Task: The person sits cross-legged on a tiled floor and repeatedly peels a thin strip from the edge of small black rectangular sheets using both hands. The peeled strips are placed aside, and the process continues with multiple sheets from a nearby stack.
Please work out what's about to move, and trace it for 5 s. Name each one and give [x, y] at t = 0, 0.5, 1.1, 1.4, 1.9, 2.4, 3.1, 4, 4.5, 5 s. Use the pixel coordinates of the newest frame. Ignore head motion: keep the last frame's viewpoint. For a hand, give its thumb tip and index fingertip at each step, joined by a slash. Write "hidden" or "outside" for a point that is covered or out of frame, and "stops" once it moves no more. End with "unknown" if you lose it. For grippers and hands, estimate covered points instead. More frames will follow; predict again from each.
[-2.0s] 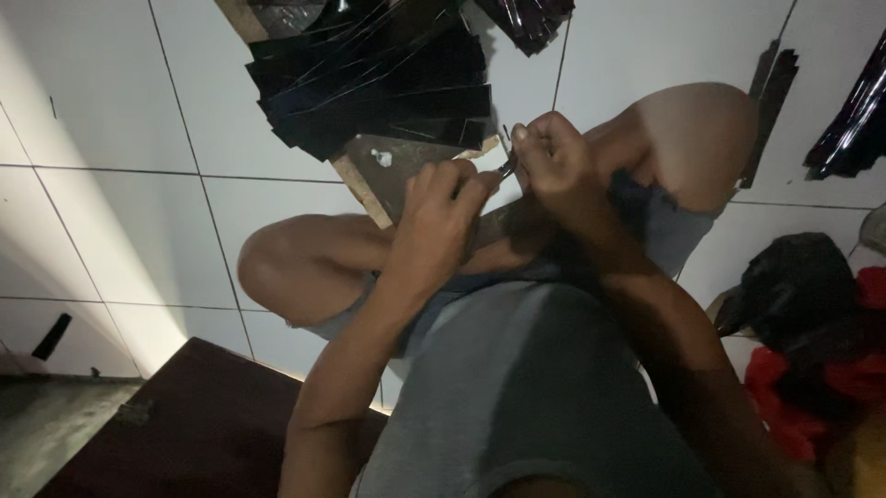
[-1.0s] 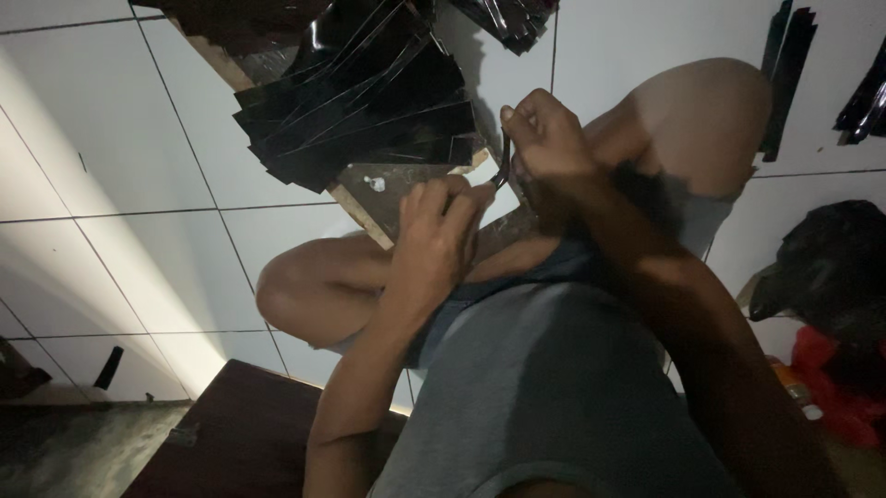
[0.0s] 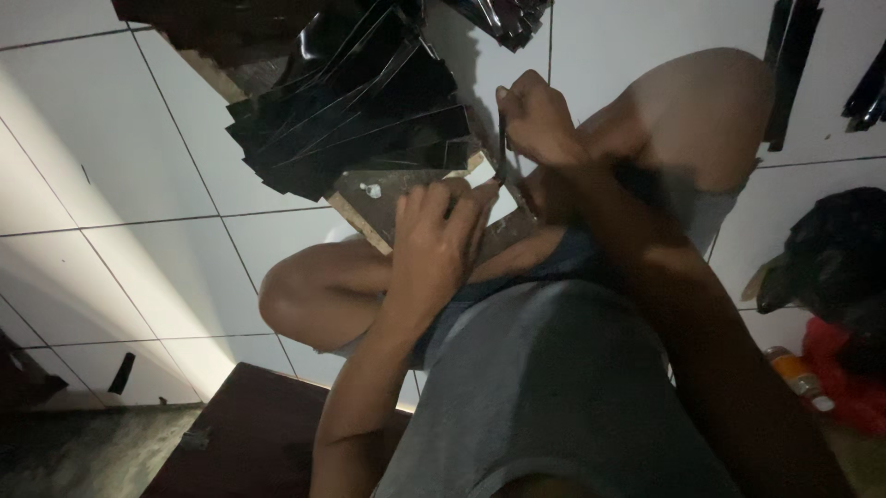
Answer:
black plastic strip: [501, 141] [506, 131] [813, 92] [763, 106] hidden hidden hidden hidden hidden hidden
black plastic strip: hidden hidden hidden hidden hidden [330, 146] [398, 230] [414, 224] [477, 186] [487, 183]
left hand: [482, 211]/[483, 194] [490, 213]/[500, 175] [479, 214]/[491, 182] [476, 211]/[487, 183] [386, 163]/[379, 124] [385, 179]/[381, 156] [439, 225]/[434, 194] [448, 236]/[443, 212] [461, 213]/[460, 199] [458, 218]/[463, 203]
right hand: [502, 90]/[511, 102] [517, 72]/[523, 84] outside/[882, 83] [772, 143]/[777, 140] [814, 132]/[818, 126] [763, 90]/[769, 80] [463, 207]/[446, 187] [517, 193]/[481, 174] [490, 151]/[503, 158] [501, 134]/[507, 147]

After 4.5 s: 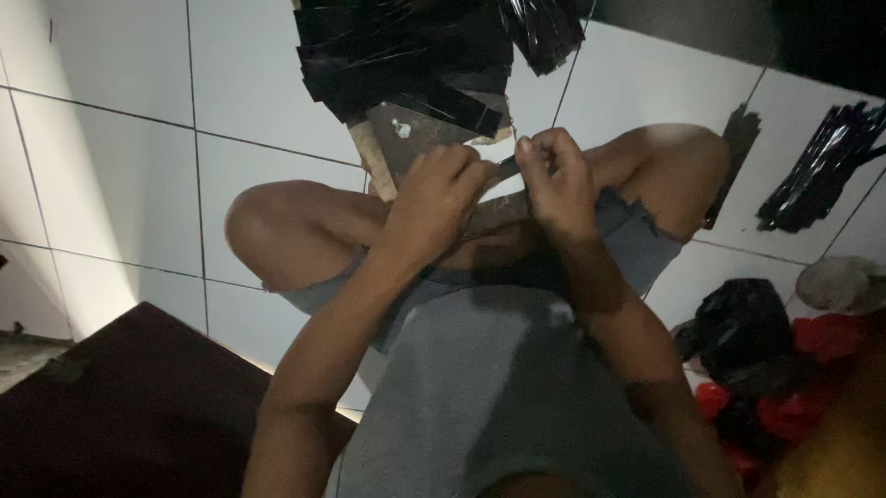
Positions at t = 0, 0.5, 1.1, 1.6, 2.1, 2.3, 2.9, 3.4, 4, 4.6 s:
black plastic strip: [504, 169] [515, 168] [525, 164] [525, 148] [677, 92] [554, 176] [434, 181] [418, 187] [487, 182] [494, 183]
left hand: [487, 186]/[490, 173] [485, 188]/[495, 175] [492, 188]/[508, 172] [494, 187]/[522, 156] [506, 191]/[525, 153] [518, 181]/[527, 158] [454, 204]/[455, 170] [453, 199]/[467, 176] [468, 219]/[476, 178] [457, 213]/[476, 196]
right hand: [522, 143]/[526, 155] [537, 131]/[533, 147] [537, 120]/[539, 134] [534, 113]/[533, 128] [643, 115]/[647, 115] [572, 211]/[584, 193] [493, 187]/[490, 159] [502, 190]/[489, 173] [527, 181]/[515, 164] [515, 152]/[517, 165]

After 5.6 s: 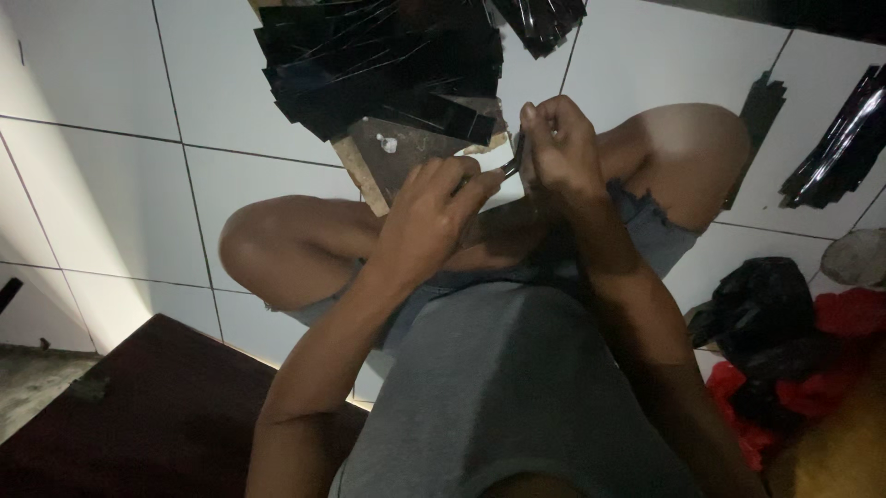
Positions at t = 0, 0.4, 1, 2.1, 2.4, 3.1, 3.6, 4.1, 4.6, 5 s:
black plastic strip: [514, 163] [518, 159] [519, 146] [727, 141] [706, 152] hidden hidden hidden hidden hidden
black plastic strip: hidden hidden hidden hidden hidden hidden [399, 58] [469, 193] [425, 199] [431, 199]
left hand: [475, 195]/[498, 176] [486, 208]/[497, 180] [490, 200]/[503, 176] [456, 184]/[477, 143] [411, 109]/[417, 72] [401, 114]/[412, 86] [378, 112]/[388, 85] [432, 214]/[450, 182] [459, 203]/[474, 179] [459, 209]/[475, 187]
right hand: [527, 107]/[532, 125] [527, 100]/[536, 114] [526, 89]/[530, 106] [755, 154]/[762, 152] [704, 199]/[712, 191] [747, 180]/[751, 171] [624, 159]/[628, 147] [515, 190]/[506, 162] [505, 196]/[492, 178] [520, 206]/[503, 185]

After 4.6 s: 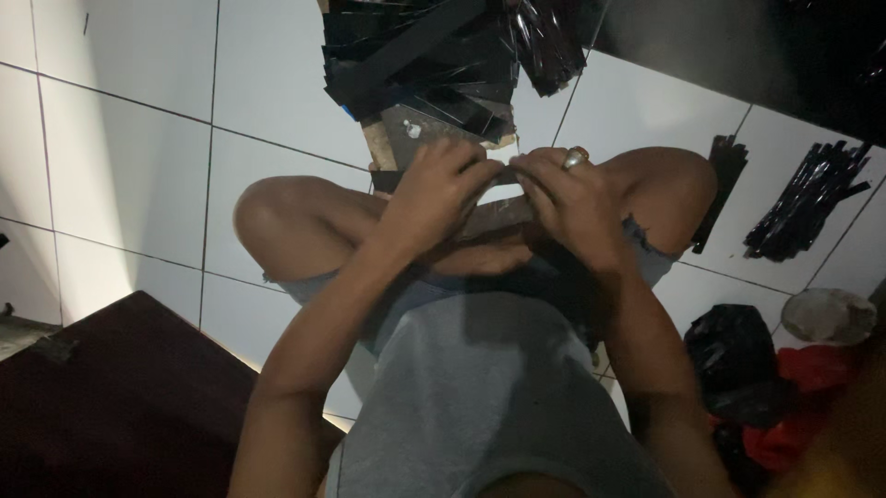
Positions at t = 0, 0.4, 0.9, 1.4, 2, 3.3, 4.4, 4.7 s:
black plastic strip: [450, 177] [454, 178] [501, 170] [523, 172] [530, 168] [517, 166] [446, 189] [447, 189]
left hand: [480, 186]/[496, 164] [478, 192]/[496, 172] [505, 188]/[521, 167] [489, 192]/[510, 174] [494, 189]/[519, 171] [494, 188]/[507, 163] [481, 193]/[484, 171] [482, 194]/[485, 178]
right hand: [523, 182]/[514, 163] [535, 194]/[523, 170] [535, 155]/[534, 161] [542, 144]/[540, 154] [542, 132]/[542, 145] [494, 272]/[497, 258] [510, 185]/[503, 167] [510, 188]/[505, 170]

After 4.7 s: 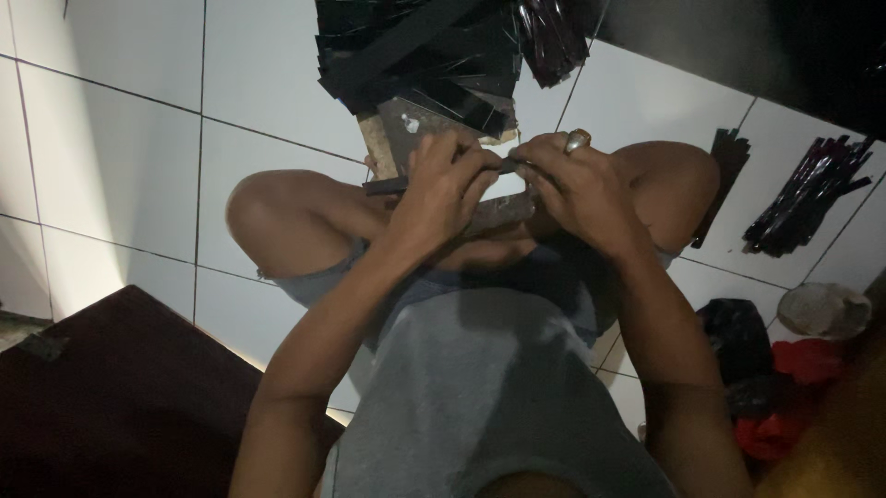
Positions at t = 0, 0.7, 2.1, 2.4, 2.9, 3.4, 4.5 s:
black plastic strip: [457, 174] [466, 176] [524, 169] [527, 167] [526, 161] [526, 156] [600, 150]
left hand: [492, 179]/[495, 163] [493, 183]/[499, 171] [496, 185]/[510, 175] [504, 185]/[512, 174] [506, 186]/[513, 172] [527, 227]/[519, 174] [517, 198]/[543, 169]
right hand: [521, 173]/[517, 154] [535, 183]/[524, 166] [542, 132]/[541, 148] [538, 130]/[535, 149] [532, 124]/[536, 141] [530, 119]/[536, 133] [677, 105]/[668, 119]

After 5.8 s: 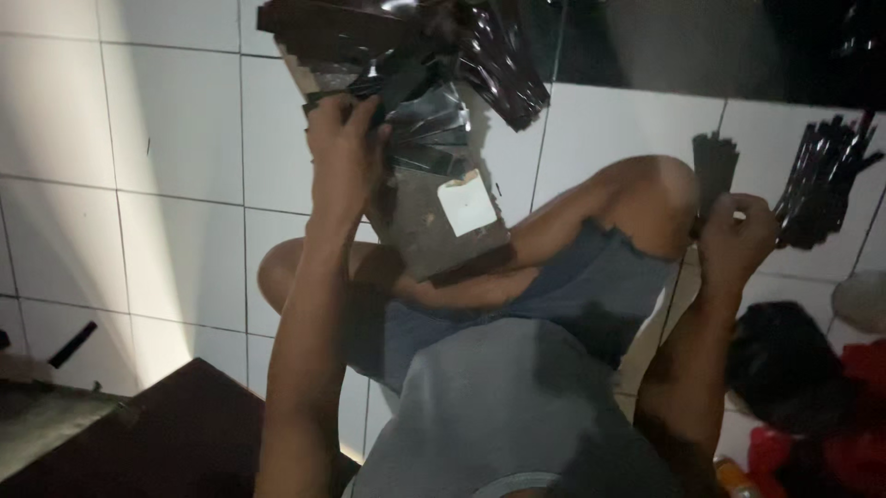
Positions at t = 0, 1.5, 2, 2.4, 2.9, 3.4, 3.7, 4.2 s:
black plastic strip: hidden [412, 224] [413, 225] [462, 205] [475, 198] [488, 197] [494, 197] [497, 194]
left hand: [383, 128]/[373, 98] [448, 219]/[449, 198] [447, 224]/[450, 205] [452, 228]/[459, 204] [452, 216]/[463, 200] [456, 218]/[467, 200] [461, 221]/[471, 202] [464, 225]/[473, 205]
right hand: [729, 203]/[728, 204] [473, 206]/[461, 189] [476, 208]/[457, 194] [495, 197]/[486, 180] [489, 178]/[495, 191] [501, 168]/[507, 181] [507, 168]/[516, 182] [510, 160]/[517, 173]

